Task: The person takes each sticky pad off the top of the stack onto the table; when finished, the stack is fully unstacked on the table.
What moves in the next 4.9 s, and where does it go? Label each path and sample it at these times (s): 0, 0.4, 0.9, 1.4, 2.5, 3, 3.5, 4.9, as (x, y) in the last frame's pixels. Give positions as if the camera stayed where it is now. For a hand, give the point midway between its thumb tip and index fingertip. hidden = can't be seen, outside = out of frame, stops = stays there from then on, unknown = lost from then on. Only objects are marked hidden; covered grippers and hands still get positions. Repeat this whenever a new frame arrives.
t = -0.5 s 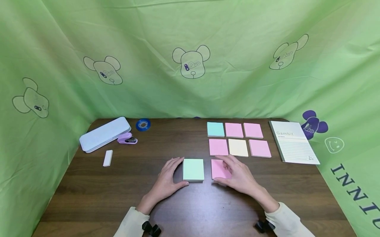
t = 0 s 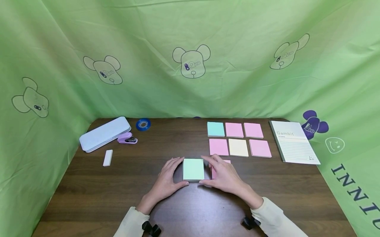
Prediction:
light green sticky pad: (194, 169) (193, 169) (197, 168) (217, 168) (244, 170) stops
right hand: (203, 171) (200, 172) (203, 172) (223, 171) (251, 172) (250, 173) (242, 170) (200, 173)

